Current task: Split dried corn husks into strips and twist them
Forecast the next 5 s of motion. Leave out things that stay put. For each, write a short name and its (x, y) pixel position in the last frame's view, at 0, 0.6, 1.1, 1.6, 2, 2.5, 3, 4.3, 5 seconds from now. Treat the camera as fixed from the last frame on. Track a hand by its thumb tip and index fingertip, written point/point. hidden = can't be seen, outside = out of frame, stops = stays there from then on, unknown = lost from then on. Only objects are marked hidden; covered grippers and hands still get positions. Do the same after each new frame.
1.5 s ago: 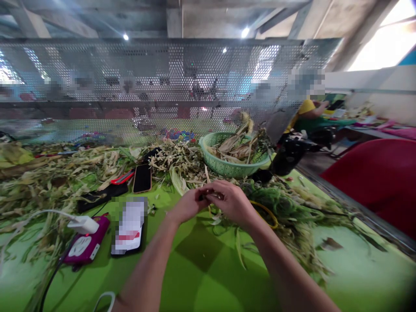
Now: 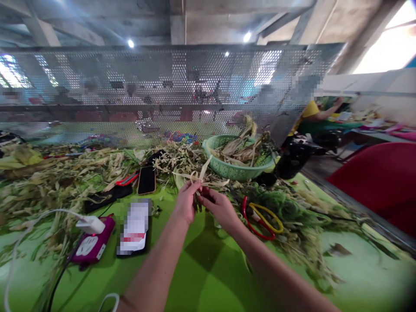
bunch of dried corn husk strips: (198, 184) (189, 180) (202, 185) (205, 188) (211, 189) (214, 194) (217, 195) (208, 187) (214, 190)
left hand: (202, 181)/(200, 183) (193, 176)/(192, 179) (204, 182)/(203, 185) (210, 185)/(206, 191) (215, 189)/(213, 194) (216, 191)/(220, 197) (224, 203)/(226, 205) (211, 186)/(210, 187) (216, 193)/(215, 191)
right hand: (200, 197)/(198, 196) (200, 219)/(199, 221) (210, 192)/(209, 186) (213, 187)/(210, 189) (216, 185)/(219, 191) (220, 182)/(225, 191) (215, 189)/(215, 191) (214, 189)/(213, 189) (218, 185)/(219, 188)

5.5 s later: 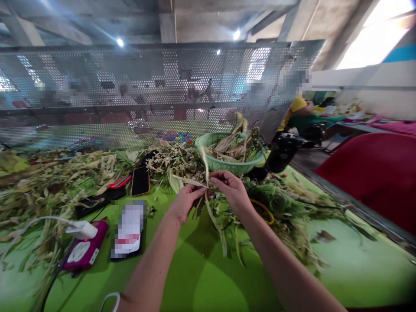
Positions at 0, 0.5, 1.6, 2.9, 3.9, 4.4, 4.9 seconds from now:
bunch of dried corn husk strips: (206, 188) (196, 181) (192, 177) (190, 178) (197, 181) (198, 181) (206, 183)
left hand: (208, 189)/(208, 187) (197, 181)/(197, 179) (193, 178)/(190, 175) (191, 177)/(188, 176) (199, 181)/(200, 180) (198, 180)/(200, 180) (205, 183)/(206, 184)
right hand: (213, 178)/(213, 176) (205, 188)/(207, 190) (203, 193)/(204, 196) (205, 199)/(205, 206) (210, 187)/(204, 186) (206, 184)/(202, 185) (210, 181)/(211, 183)

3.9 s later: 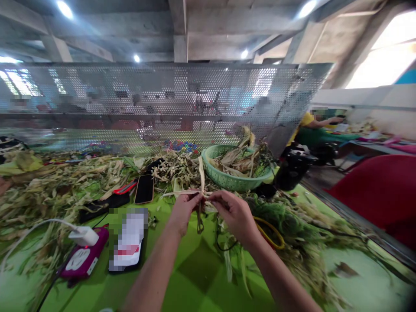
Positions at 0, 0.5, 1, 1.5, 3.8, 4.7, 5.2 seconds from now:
bunch of dried corn husk strips: (202, 194) (204, 194) (211, 197) (213, 199) (206, 199) (202, 197) (200, 196)
left hand: (204, 194)/(205, 193) (204, 193)/(206, 193) (211, 197)/(212, 198) (214, 201)/(213, 201) unknown
right hand: (215, 202)/(209, 200) (211, 198)/(207, 199) (216, 195)/(216, 197) (217, 195)/(219, 199) (204, 210)/(196, 204) (214, 204)/(208, 200) (208, 206)/(202, 200)

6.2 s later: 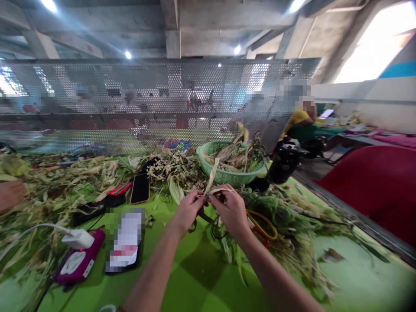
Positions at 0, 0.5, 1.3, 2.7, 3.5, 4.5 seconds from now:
bunch of dried corn husk strips: (205, 194) (195, 192) (204, 191) (202, 198) (201, 201) (203, 202)
left hand: (208, 197)/(208, 198) (197, 190)/(198, 192) (209, 202)/(209, 204) (201, 206)/(201, 208) (201, 209)/(204, 209) (202, 210)/(204, 213)
right hand: (211, 195)/(210, 198) (209, 192)/(207, 194) (208, 195)/(208, 193) (206, 199)/(206, 203) (205, 204)/(204, 207) (206, 204)/(205, 208)

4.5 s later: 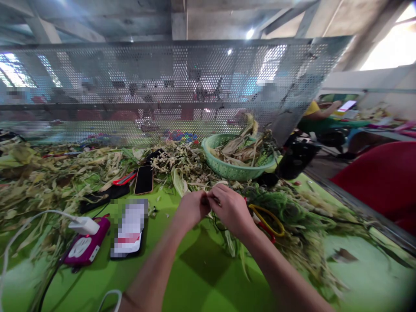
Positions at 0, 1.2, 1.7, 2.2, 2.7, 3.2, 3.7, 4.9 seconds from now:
bunch of dried corn husk strips: (208, 196) (206, 196) (206, 196) (205, 198) (206, 197) (207, 195) (205, 193) (194, 187)
left hand: (206, 203)/(208, 207) (203, 201)/(204, 205) (204, 203)/(207, 205) (206, 206)/(209, 208) (212, 203)/(211, 204) (210, 202)/(211, 204) (214, 199)/(212, 201) (201, 183)/(200, 185)
right hand: (211, 197)/(210, 201) (212, 198)/(207, 199) (211, 198)/(204, 199) (211, 200)/(205, 200) (213, 195)/(207, 194) (209, 195)/(206, 194) (213, 192)/(210, 189) (201, 200)/(199, 198)

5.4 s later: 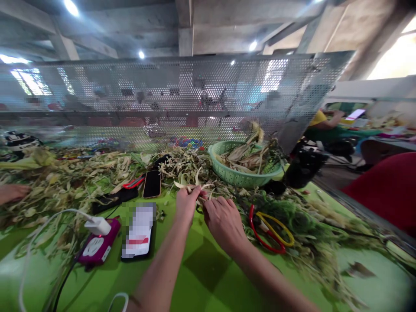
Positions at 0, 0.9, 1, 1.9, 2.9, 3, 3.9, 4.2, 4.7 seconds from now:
bunch of dried corn husk strips: (196, 188) (208, 195) (209, 195) (217, 198) (227, 208) (226, 206) (206, 188) (198, 188) (211, 191)
left hand: (202, 185)/(202, 189) (211, 189)/(211, 193) (210, 189)/(211, 193) (223, 202)/(222, 202) (235, 218)/(229, 220) (234, 211)/(229, 212) (210, 188)/(210, 185) (202, 184)/(201, 182) (212, 188)/(215, 188)
right hand: (208, 209)/(207, 212) (220, 191)/(219, 198) (221, 190)/(221, 197) (223, 191)/(225, 196) (224, 193)/(225, 194) (227, 190)/(226, 190) (217, 203)/(214, 205) (214, 210)/(212, 213) (219, 192)/(215, 195)

